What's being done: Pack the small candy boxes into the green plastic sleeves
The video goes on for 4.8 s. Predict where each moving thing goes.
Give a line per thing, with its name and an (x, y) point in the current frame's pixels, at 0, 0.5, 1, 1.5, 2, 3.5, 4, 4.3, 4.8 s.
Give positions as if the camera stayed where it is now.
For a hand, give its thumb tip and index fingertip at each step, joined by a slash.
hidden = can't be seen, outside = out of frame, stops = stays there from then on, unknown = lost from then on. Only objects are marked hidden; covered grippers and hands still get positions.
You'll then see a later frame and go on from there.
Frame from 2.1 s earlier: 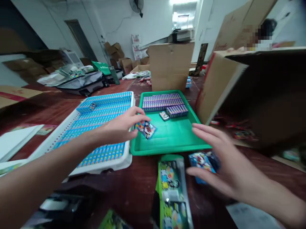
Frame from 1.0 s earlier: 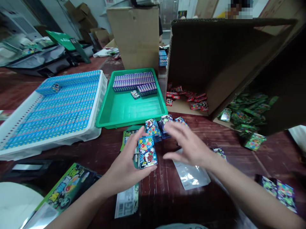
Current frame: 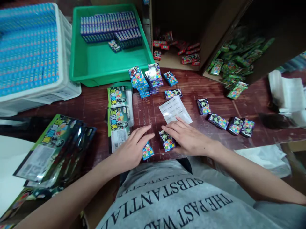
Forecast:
blue candy box: (148, 151) (157, 146) (156, 151) (163, 149) (185, 156) hidden hidden hidden hidden
purple candy box: (167, 141) (171, 150) (167, 151) (175, 151) (197, 156) (182, 148) hidden hidden hidden
green printed plastic sleeve: (120, 127) (120, 127) (120, 127) (120, 127) (140, 138) (161, 147) (180, 133) (197, 120) (197, 120)
green candy box: (237, 90) (237, 90) (237, 90) (237, 90) (237, 90) (237, 90) (237, 90) (235, 85) (215, 104)
left hand: (142, 144)/(156, 135) (156, 155)/(161, 133) (150, 163)/(147, 138) (121, 137)/(124, 118) (149, 151)/(148, 128) (158, 157)/(167, 136) unknown
right hand: (173, 148)/(161, 128) (173, 161)/(170, 136) (168, 170)/(164, 135) (167, 163)/(164, 136) (188, 173)/(191, 137) (185, 159)/(179, 138) (188, 150)/(187, 133) (231, 94)/(248, 76) (230, 99)/(241, 89)

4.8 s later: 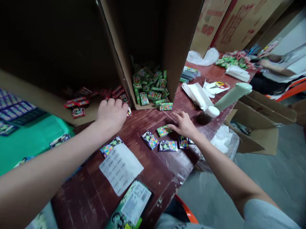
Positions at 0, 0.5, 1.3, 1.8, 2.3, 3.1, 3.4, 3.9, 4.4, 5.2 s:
green printed plastic sleeve: (130, 207) (130, 207) (130, 207) outside outside outside outside outside outside outside
red candy box: (129, 111) (164, 180) (168, 181) (164, 190) (158, 219) hidden hidden hidden hidden hidden
green candy box: (164, 131) (180, 153) (179, 166) (173, 181) (169, 204) (155, 214) (147, 198) (121, 214) outside hidden
left hand: (126, 113)/(129, 113) (168, 187)/(162, 161) (169, 169)/(157, 178) outside/(131, 204) outside/(136, 213) outside/(132, 217) outside/(116, 228) outside outside outside
right hand: (169, 126)/(171, 113) (181, 153)/(173, 143) (175, 175)/(183, 160) (179, 208)/(161, 175) outside/(146, 211) outside/(143, 213) outside/(138, 203) outside/(114, 225) outside outside

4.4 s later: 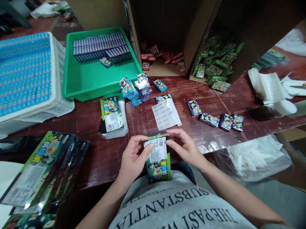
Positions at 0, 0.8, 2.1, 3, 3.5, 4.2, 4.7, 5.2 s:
green printed plastic sleeve: (158, 159) (157, 152) (162, 141) (158, 148) (154, 156) (141, 156) (145, 181) (139, 195)
white sticker sheet: (166, 114) (166, 114) (185, 118) (182, 130) stops
left hand: (150, 145)/(146, 141) (152, 136)/(151, 135) (184, 107)/(179, 101) (153, 131)/(155, 130) (154, 138)/(154, 132) (119, 161)/(109, 153) (145, 150)/(141, 139) (140, 151)/(141, 150)
right hand: (169, 143)/(166, 133) (163, 133)/(163, 134) (192, 105)/(190, 95) (165, 124)/(160, 107) (158, 136)/(150, 114) (177, 135)/(176, 138) (162, 147)/(163, 114) (158, 154)/(152, 123)

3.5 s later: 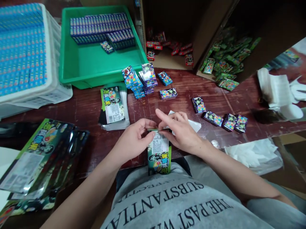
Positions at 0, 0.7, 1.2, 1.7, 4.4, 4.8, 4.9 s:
green printed plastic sleeve: (159, 153) (143, 150) (150, 170) (147, 180) hidden hidden (14, 158)
green printed plastic sleeve: hidden hidden hidden (108, 113) hidden (145, 132) (147, 141)
left hand: (158, 133)/(157, 127) (121, 155)/(110, 146) (148, 146)/(144, 134) (144, 147)/(144, 145) unknown
right hand: (162, 131)/(156, 108) (183, 132)/(180, 135) (167, 144)/(171, 109) (163, 151)/(159, 118) unknown

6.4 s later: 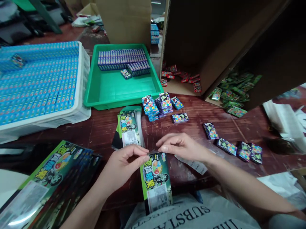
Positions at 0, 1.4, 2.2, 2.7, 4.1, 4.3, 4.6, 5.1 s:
green printed plastic sleeve: (156, 181) (137, 178) (139, 176) (145, 171) hidden hidden hidden (145, 157)
blue candy box: (149, 104) (173, 172) (159, 171) hidden hidden hidden hidden hidden
purple candy box: (165, 101) (186, 168) (169, 158) (171, 168) hidden hidden hidden hidden
bunch of red candy boxes: (175, 75) (175, 75) (175, 75) (175, 75) (184, 72) (176, 72) (176, 78) (185, 105)
green candy box: (237, 111) (237, 111) (237, 111) (237, 111) (225, 107) (224, 107) (224, 106) (236, 110)
left hand: (146, 157)/(147, 156) (114, 174)/(111, 173) (152, 192)/(147, 165) (158, 188)/(154, 159) (179, 83)/(181, 64) (180, 77)/(180, 60) (187, 78)/(185, 72) (192, 107)/(195, 104)
right hand: (162, 147)/(160, 148) (184, 197)/(167, 161) (174, 178)/(165, 151) (181, 184)/(167, 158) (221, 106)/(228, 102) (219, 106)/(226, 103) (220, 106)/(227, 101) (232, 116)/(241, 108)

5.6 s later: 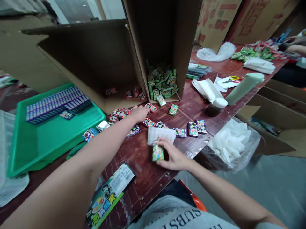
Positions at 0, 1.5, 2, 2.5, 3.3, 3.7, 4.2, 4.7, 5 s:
green printed plastic sleeve: (111, 194) (111, 194) (111, 194) (111, 194) (120, 199) (122, 200) (125, 196) (129, 190) (131, 182)
red candy box: (149, 123) (148, 186) (155, 189) (155, 186) (143, 175) (139, 179) (141, 181) hidden hidden
green candy box: (158, 153) (167, 176) (163, 176) (160, 185) (145, 172) (139, 176) (140, 178) (133, 179) hidden
left hand: (148, 118)/(150, 114) (155, 198)/(140, 187) (156, 200)/(155, 177) (159, 200)/(142, 172) (124, 211)/(116, 183) (123, 211)/(115, 185) (125, 209)/(118, 181) (130, 201)/(122, 176) (126, 181)/(110, 169)
right hand: (158, 170)/(155, 148) (168, 179)/(177, 172) (169, 188)/(161, 173) (162, 204)/(147, 174) (145, 187)/(129, 174) (140, 191)/(126, 178) (139, 194)/(128, 180) (140, 190)/(125, 174) (129, 175)/(125, 165)

